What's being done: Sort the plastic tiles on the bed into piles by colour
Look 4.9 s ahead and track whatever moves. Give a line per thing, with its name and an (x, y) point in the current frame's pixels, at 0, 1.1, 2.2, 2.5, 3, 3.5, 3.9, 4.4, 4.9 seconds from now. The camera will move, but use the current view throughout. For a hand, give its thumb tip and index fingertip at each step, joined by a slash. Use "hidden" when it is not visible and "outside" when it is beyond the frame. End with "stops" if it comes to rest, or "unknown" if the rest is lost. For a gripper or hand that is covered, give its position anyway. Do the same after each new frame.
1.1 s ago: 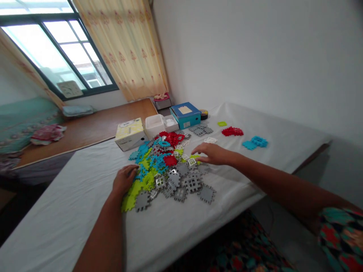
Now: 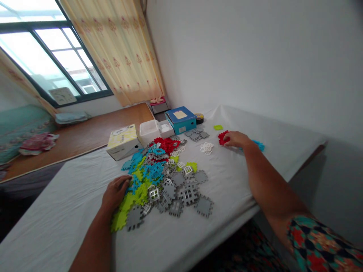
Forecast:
solid lime green tile: (192, 167) (193, 168) (217, 128) (214, 127) stops
left hand: (129, 181)/(131, 179) (129, 181)/(132, 178) (129, 181)/(132, 179) (129, 181)/(132, 179) (129, 180)/(132, 179) (126, 178)/(131, 178) (122, 175)/(127, 173) stops
right hand: (224, 142)/(224, 142) (196, 164)/(190, 163) (220, 126)/(220, 123) (218, 130)/(215, 126) (193, 135)/(189, 132) unknown

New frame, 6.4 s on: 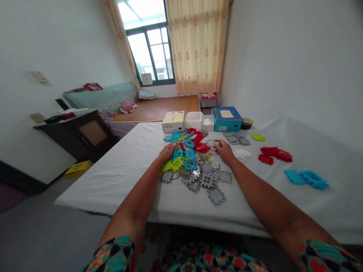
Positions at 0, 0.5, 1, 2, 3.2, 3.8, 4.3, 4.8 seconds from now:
heap of mixed plastic tiles: (192, 160) (192, 163) (192, 160) (192, 160) (192, 160) (201, 164) (200, 164) (200, 160)
solid lime green tile: (258, 138) (258, 138) (258, 135) (254, 136) (271, 135) stops
small bunch of grey tiles: (237, 139) (237, 139) (237, 139) (237, 139) (248, 134) stops
left hand: (175, 144)/(177, 144) (177, 142)/(180, 143) (177, 143)/(179, 143) (177, 143)/(178, 143) (177, 143)/(177, 141) (192, 143)/(193, 141) (179, 134)/(180, 135) unknown
right hand: (215, 144)/(214, 141) (217, 141)/(216, 137) (263, 131)/(263, 131) (254, 137)/(253, 133) (232, 136)/(231, 133) (232, 152)/(229, 147) (236, 155)/(234, 150) (237, 154)/(234, 149)

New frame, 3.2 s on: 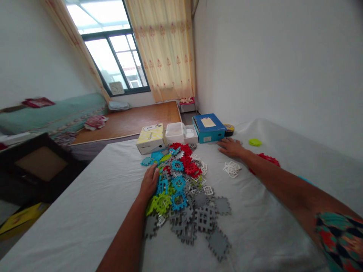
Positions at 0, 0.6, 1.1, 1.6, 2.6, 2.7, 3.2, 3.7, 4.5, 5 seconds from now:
heap of mixed plastic tiles: (180, 193) (192, 194) (191, 193) (190, 190) (188, 182) (188, 179) (183, 186) (185, 179) (182, 174) (183, 165)
left hand: (158, 170)/(158, 165) (176, 166)/(177, 162) (159, 157)/(160, 157) unknown
right hand: (218, 148)/(216, 143) (222, 168)/(217, 161) (227, 170)/(223, 163) (227, 169)/(223, 163) (236, 220)/(221, 192) (230, 215)/(216, 192) (195, 166)/(191, 151) (214, 202)/(208, 172) (191, 209)/(180, 194) (186, 184)/(181, 183)

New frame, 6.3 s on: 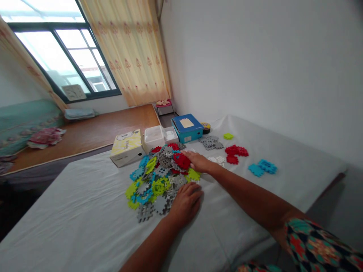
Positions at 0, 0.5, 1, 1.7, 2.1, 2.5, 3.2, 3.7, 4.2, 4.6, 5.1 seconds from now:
solid red tile: (232, 159) (232, 155) (244, 148) (244, 148) (244, 148) (244, 148) (244, 148) (244, 148) (244, 148) hidden hidden
bunch of white lattice pieces: (218, 160) (218, 160) (218, 160) (219, 158) (227, 159) (221, 158) (227, 158) stops
red toothed tile: hidden hidden hidden hidden hidden hidden (187, 161) (187, 161) (208, 142) (241, 144) (243, 142)
left hand: (200, 200)/(205, 194) (198, 200)/(204, 194) (199, 199)/(205, 194) (200, 200)/(205, 195) (200, 201)/(206, 195) (200, 200)/(206, 195) (201, 199)/(204, 197) (125, 173)/(127, 171) (134, 177)/(135, 175) stops
right hand: (193, 163)/(183, 151) (232, 162)/(224, 154) (223, 159)/(218, 150) (219, 161)/(216, 155) (204, 173)/(200, 165) (220, 162)/(218, 151) (201, 164)/(197, 157) (189, 166)/(188, 160) (210, 143)/(209, 141) (233, 137)/(235, 133) (188, 163)/(186, 158)

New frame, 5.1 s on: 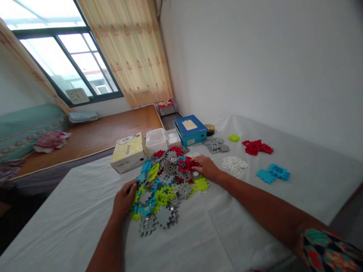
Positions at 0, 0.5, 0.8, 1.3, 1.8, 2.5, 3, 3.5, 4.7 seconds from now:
red open-frame tile: (192, 164) (234, 140) (249, 144) stops
lime green toothed tile: (201, 184) (201, 184) (201, 184) (201, 184) (199, 181) (217, 141) (229, 139) (227, 136) (227, 136)
right hand: (192, 169)/(190, 163) (237, 138)/(236, 135) (249, 139)/(249, 135) (194, 165)/(192, 162) (205, 189)/(193, 176) (221, 138)/(220, 138) (237, 140)/(233, 138) (231, 142)/(229, 136) (200, 180)/(196, 176)

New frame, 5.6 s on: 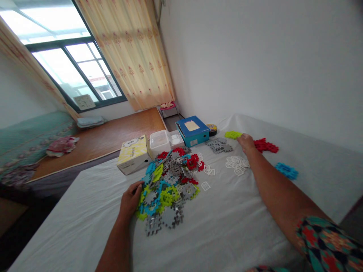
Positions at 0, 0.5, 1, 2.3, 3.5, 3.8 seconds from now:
lime green open-frame tile: (225, 150) (237, 137) stops
small white lattice square: (211, 172) (211, 172) (211, 172) (211, 172) (224, 162) hidden

